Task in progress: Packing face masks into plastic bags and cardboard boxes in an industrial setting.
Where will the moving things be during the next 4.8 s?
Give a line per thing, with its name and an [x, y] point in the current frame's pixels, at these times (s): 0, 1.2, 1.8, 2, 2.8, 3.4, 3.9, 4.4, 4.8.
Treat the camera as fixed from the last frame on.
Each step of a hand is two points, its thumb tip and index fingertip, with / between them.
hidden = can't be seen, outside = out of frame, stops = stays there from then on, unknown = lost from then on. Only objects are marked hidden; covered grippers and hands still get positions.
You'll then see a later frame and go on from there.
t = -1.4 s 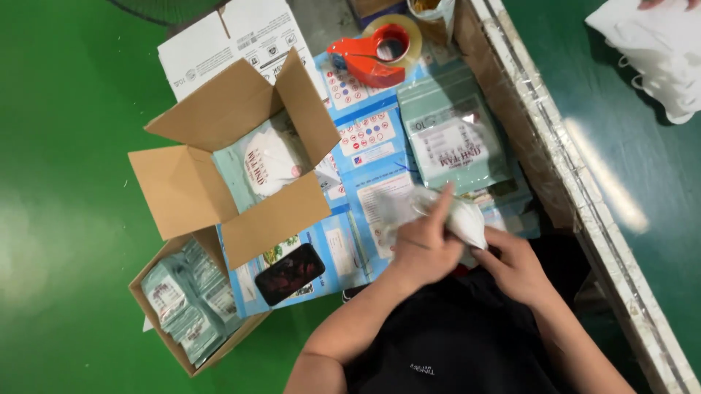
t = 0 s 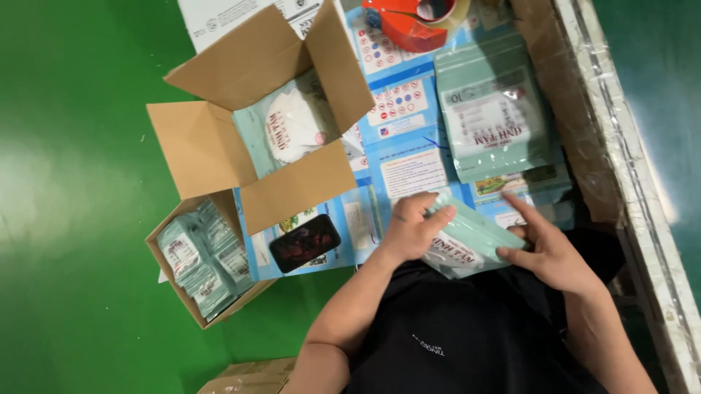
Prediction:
green printed plastic mask bag: [466, 241] [386, 96] [395, 88] stops
stack of white face masks: [451, 252] [389, 101] [395, 96] stops
stack of white face masks: hidden hidden hidden hidden hidden outside outside outside [515, 179]
left hand: [451, 210]/[441, 213] [415, 150]/[394, 120] [424, 170]/[422, 145] [433, 184]/[440, 181] [438, 159]/[434, 160] [472, 139]/[465, 123] outside outside [478, 208]/[486, 194]
right hand: [500, 250]/[502, 203] [507, 252]/[507, 230] [523, 300]/[525, 301] [521, 299]/[524, 301] [520, 290]/[522, 294] [516, 298]/[520, 299] unknown

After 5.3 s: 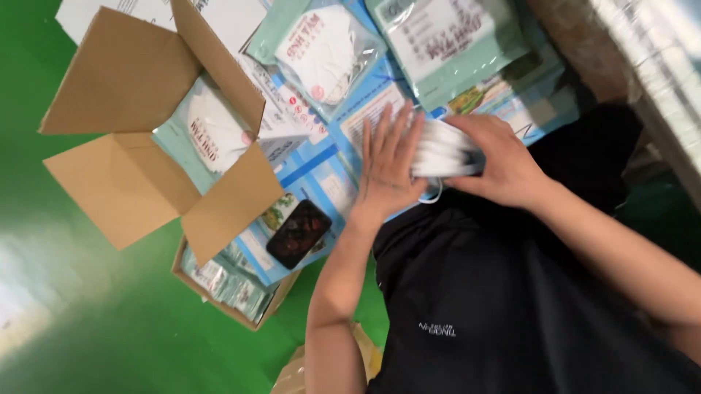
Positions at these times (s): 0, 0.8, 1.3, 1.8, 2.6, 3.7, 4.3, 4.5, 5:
stack of white face masks: [444, 151] [455, 227] [492, 203] [503, 130] [471, 173] hidden hidden hidden [436, 215]
green printed plastic mask bag: [444, 35] [427, 6] [420, 6] [439, 155] [424, 175] [460, 218] [467, 214] [468, 212] [444, 202]
left hand: [426, 177]/[419, 116] [458, 88]/[467, 67] [434, 80]/[443, 59] [420, 166]/[422, 144] [472, 198]/[454, 136] [467, 224]/[452, 213] [476, 221]/[455, 208] [472, 223]/[455, 208] [427, 190]/[422, 178]
right hand: [452, 181]/[451, 125] [464, 227]/[456, 206] [500, 220]/[497, 205] [496, 164]/[504, 139] [492, 201]/[481, 182] [472, 219]/[487, 215] [476, 221]/[483, 211] [479, 214]/[486, 207] [495, 195]/[501, 193]

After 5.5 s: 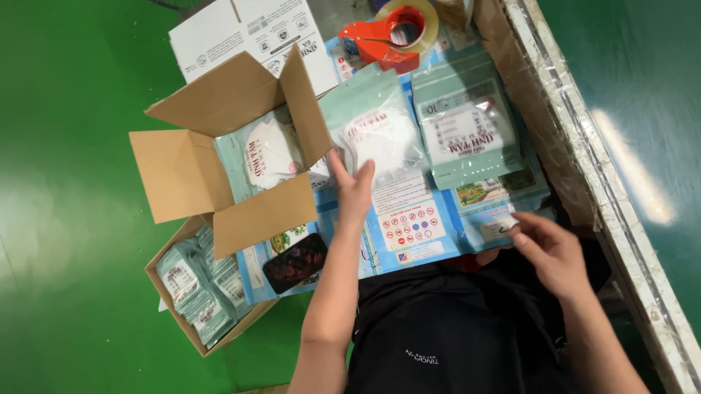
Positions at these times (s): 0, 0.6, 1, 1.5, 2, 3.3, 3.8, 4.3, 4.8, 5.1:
stack of white face masks: [378, 137] [369, 113] [368, 113] [359, 122] stops
green printed plastic mask bag: [372, 126] [371, 107] [366, 105] [358, 117] stops
stack of white face masks: hidden hidden hidden hidden hidden hidden outside outside [562, 108] [469, 222]
left hand: [373, 164]/[340, 144] [387, 156]/[386, 125] [384, 154]/[380, 117] [414, 205]/[422, 193] [451, 208]/[450, 207] [459, 205]/[460, 203] [514, 63]/outside outside [495, 128]/[508, 113] [441, 249]/[439, 221]
right hand: [516, 239]/[515, 216] [522, 330]/[521, 310] [516, 319]/[514, 302] [514, 317]/[512, 300] [516, 315]/[513, 301] [515, 318]/[511, 302] [514, 307]/[509, 301] [491, 322]/[485, 310] [551, 290]/[528, 277] [479, 245]/[468, 208]

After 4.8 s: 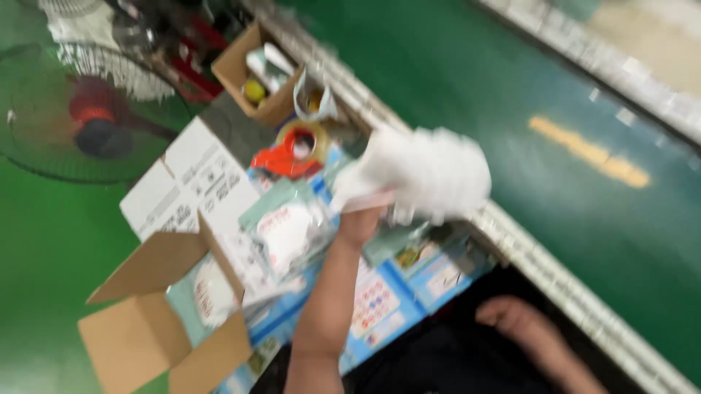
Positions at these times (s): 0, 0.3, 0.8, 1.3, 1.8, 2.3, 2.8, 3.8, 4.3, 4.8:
stack of white face masks: [416, 175] [390, 291] [400, 308] [376, 386] [404, 343] [413, 267] [399, 315] [391, 335] [397, 339] [377, 340]
green printed plastic mask bag: [373, 202] [373, 202] [373, 202] [363, 208] [369, 207] [358, 292] [325, 287] [390, 339] [397, 330] [378, 328]
left hand: [387, 199]/[391, 184] [390, 318]/[383, 290] [411, 314]/[403, 275] [387, 233]/[389, 224] [387, 231]/[391, 217] [387, 302]/[378, 281] [364, 307]/[354, 284] [409, 348]/[393, 300] [401, 332]/[394, 316] [355, 310]/[365, 309]
right hand: [504, 321]/[486, 314] [406, 310]/[396, 273] [413, 309]/[403, 284] [395, 386]/[384, 374] [425, 355]/[418, 344] [418, 291]/[418, 272] [414, 317]/[416, 306] [426, 348]/[415, 334] [431, 325]/[434, 325] [429, 319]/[423, 296]

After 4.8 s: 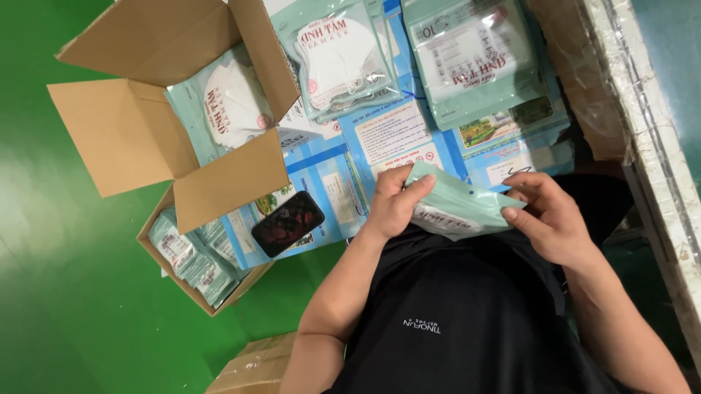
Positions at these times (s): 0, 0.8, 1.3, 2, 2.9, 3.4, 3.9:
stack of white face masks: [449, 219] [453, 225] [387, 63] [327, 44] stops
green printed plastic mask bag: [458, 206] [460, 213] [392, 55] [325, 37] stops
left hand: [431, 179]/[439, 182] [453, 207]/[443, 209] [354, 160]/[333, 135] [395, 173]/[384, 149] [401, 165]/[402, 157] stops
right hand: [506, 212]/[506, 186] [484, 221]/[489, 214] [423, 64]/[421, 56] [546, 49]/[552, 38] [556, 53]/[557, 41] [563, 43]/[562, 37] [582, 28]/outside

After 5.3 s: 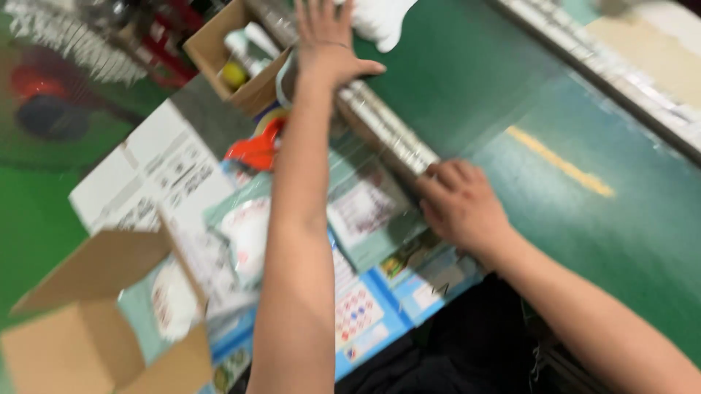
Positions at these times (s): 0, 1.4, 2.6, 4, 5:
stack of white face masks: [380, 19] [372, 305] [366, 326] [391, 227] [377, 311]
green printed plastic mask bag: [367, 208] [367, 208] [367, 208] [311, 274] [338, 322]
left hand: [379, 65]/outside [372, 349]/[341, 298] [375, 334]/[344, 284] [332, 292]/[323, 284] [360, 339]/[319, 304]
right hand: [428, 205]/[421, 180] [393, 310]/[384, 282] [375, 331]/[346, 293] [400, 252]/[400, 232] [382, 321]/[378, 288]

